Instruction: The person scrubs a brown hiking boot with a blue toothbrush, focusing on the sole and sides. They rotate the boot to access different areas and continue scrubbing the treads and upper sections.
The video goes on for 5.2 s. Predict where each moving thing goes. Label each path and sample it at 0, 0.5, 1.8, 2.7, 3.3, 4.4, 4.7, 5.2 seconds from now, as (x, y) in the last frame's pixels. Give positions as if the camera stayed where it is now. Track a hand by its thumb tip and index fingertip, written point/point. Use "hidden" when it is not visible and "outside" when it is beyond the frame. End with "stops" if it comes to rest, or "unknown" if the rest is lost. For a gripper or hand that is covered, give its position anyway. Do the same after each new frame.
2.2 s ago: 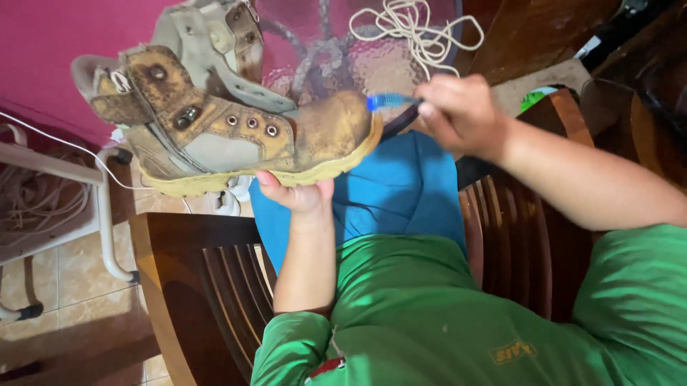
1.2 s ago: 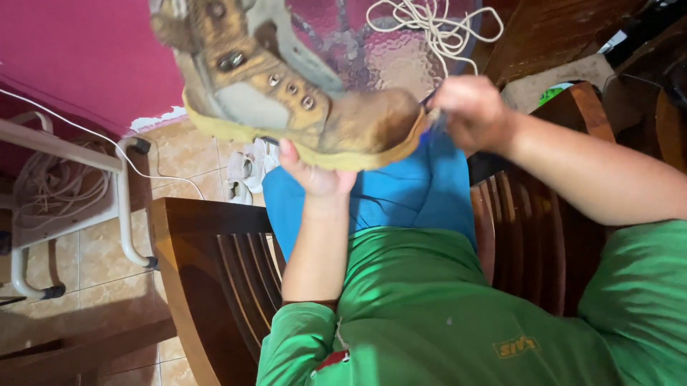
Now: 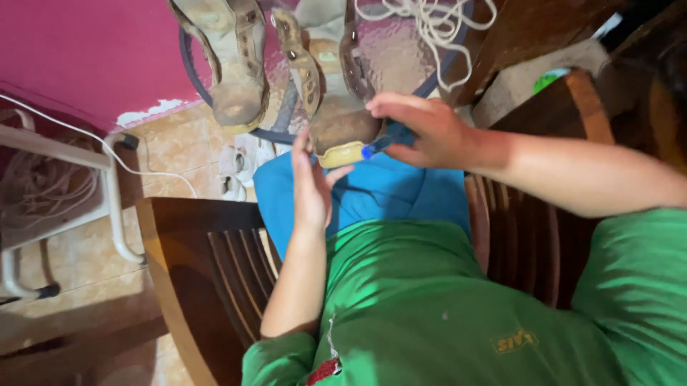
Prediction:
brown hiking boot: (333, 86) (318, 87) (310, 102) (307, 102) (309, 102) (308, 96) (324, 99) (350, 102)
blue toothbrush: (384, 143) (369, 144) (379, 107) (363, 173) (375, 122) (365, 159) (362, 134) (376, 152)
left hand: (303, 152)/(307, 126) (358, 176)/(332, 140) (352, 177)/(316, 159) (348, 180)/(314, 160) (351, 181)/(315, 162) (345, 184)/(311, 166) (337, 188)/(307, 164) (338, 192)/(315, 167)
right hand: (376, 141)/(370, 108) (369, 151)/(362, 123) (403, 117)/(395, 110) (383, 160)/(383, 149) (394, 124)/(394, 119) (386, 139)/(391, 135) (388, 129)/(392, 129) (399, 141)/(402, 140)

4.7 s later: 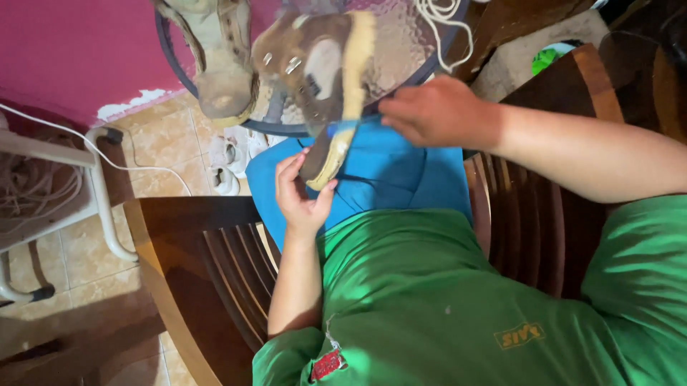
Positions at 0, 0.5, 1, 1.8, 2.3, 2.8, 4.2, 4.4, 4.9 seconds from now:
brown hiking boot: (319, 86) (346, 88) (335, 82) (327, 84) (338, 81) (335, 77) (306, 83) stops
blue toothbrush: (361, 121) (376, 140) (384, 80) (381, 107) (371, 120) (375, 90) (382, 66) (379, 58) (363, 109)
left hand: (337, 180)/(304, 156) (339, 185)/(313, 159) (333, 178)/(304, 153) (326, 179)/(306, 147) (326, 169)/(311, 144) (315, 171)/(304, 147) (316, 184)/(300, 158) stops
right hand: (388, 115)/(392, 114) (400, 127)/(403, 125) (404, 87)/(409, 84) (404, 102)/(401, 92) (394, 117)/(391, 107) (401, 80)/(413, 93) (416, 75)/(406, 62) (408, 68)/(409, 69) (400, 100)/(397, 105)

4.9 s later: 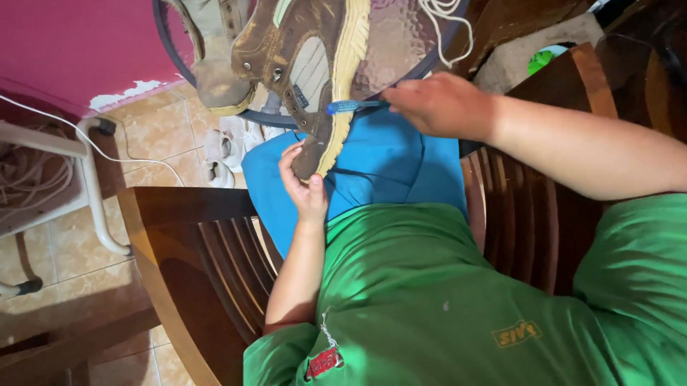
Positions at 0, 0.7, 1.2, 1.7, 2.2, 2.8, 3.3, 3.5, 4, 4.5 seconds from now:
blue toothbrush: (364, 104) (372, 69) (374, 54) (378, 63) (382, 93) (388, 36) (383, 44) (370, 78) (393, 25) (385, 55)
left hand: (315, 178)/(301, 151) (317, 177)/(303, 146) (312, 174)/(303, 145) (316, 178)/(305, 148) (314, 177)/(303, 148) (320, 177)/(307, 148) (323, 179)/(308, 149) (324, 180)/(308, 150) (327, 181)/(310, 151) (330, 182)/(313, 153)
right hand: (401, 96)/(397, 102) (401, 81)/(403, 79) (416, 65)/(401, 58) (415, 71)/(398, 61) (410, 93)/(402, 87) (425, 55)/(415, 42) (427, 69)/(412, 51) (411, 76)/(400, 82) (440, 40)/(428, 19) (436, 87)/(432, 76)

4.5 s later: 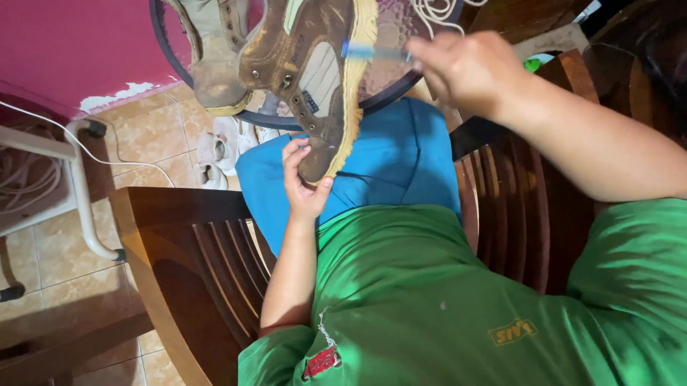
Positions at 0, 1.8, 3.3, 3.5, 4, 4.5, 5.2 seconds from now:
blue toothbrush: (382, 54) hidden (374, 68) (365, 130) (386, 31) (373, 54) (365, 86)

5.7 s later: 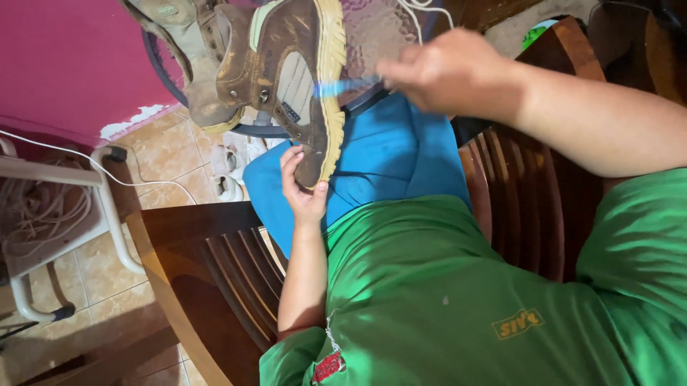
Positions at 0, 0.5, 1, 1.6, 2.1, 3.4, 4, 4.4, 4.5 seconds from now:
brown hiking boot: (294, 86) (294, 84) (302, 82) (310, 83) (313, 83) (298, 81) (289, 80) stops
blue toothbrush: (352, 84) (353, 80) (361, 72) (376, 9) (386, 7) (365, 50) (340, 107) (340, 87) (344, 68)
left hand: (323, 183)/(304, 155) (323, 182)/(303, 155) (325, 183)/(305, 155) (326, 182)/(307, 154) (330, 182)/(309, 155) (318, 180)/(305, 151) (307, 179)/(295, 151) stops
right hand: (393, 77)/(383, 63) (390, 80)/(386, 69) (400, 74)/(393, 64) (417, 30)/(410, 15) (428, 19)/(416, 7) (400, 61)/(388, 48) (374, 105)/(359, 96) (373, 89)/(365, 80) (375, 80)/(365, 72)

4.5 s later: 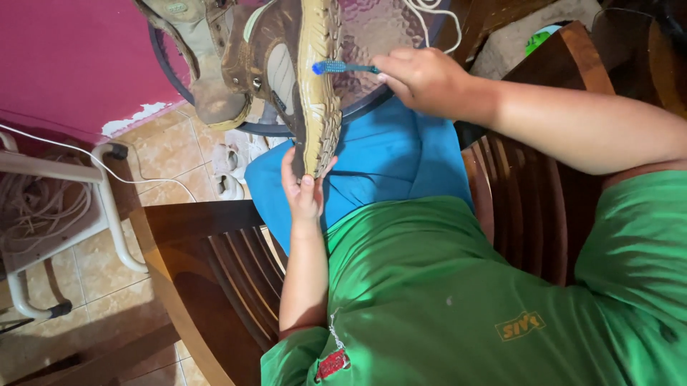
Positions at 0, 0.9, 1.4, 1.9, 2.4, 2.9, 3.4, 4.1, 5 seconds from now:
brown hiking boot: (292, 77) (303, 82) (310, 80) (311, 78) (310, 77) (312, 79) (312, 77) (309, 79) (300, 81)
blue toothbrush: (352, 68) (366, 66) (376, 32) (376, 33) (375, 41) (371, 70) (369, 102) (370, 71) (369, 94)
left hand: (309, 177)/(296, 149) (321, 178)/(309, 148) stops
right hand: (383, 81)/(373, 72) (401, 73)/(401, 68) (413, 47)/(412, 31) (422, 50)/(409, 34) (424, 58)/(413, 42) (408, 77)/(413, 64) (405, 98)/(402, 89) (405, 70)/(404, 74) (398, 90)/(392, 83)

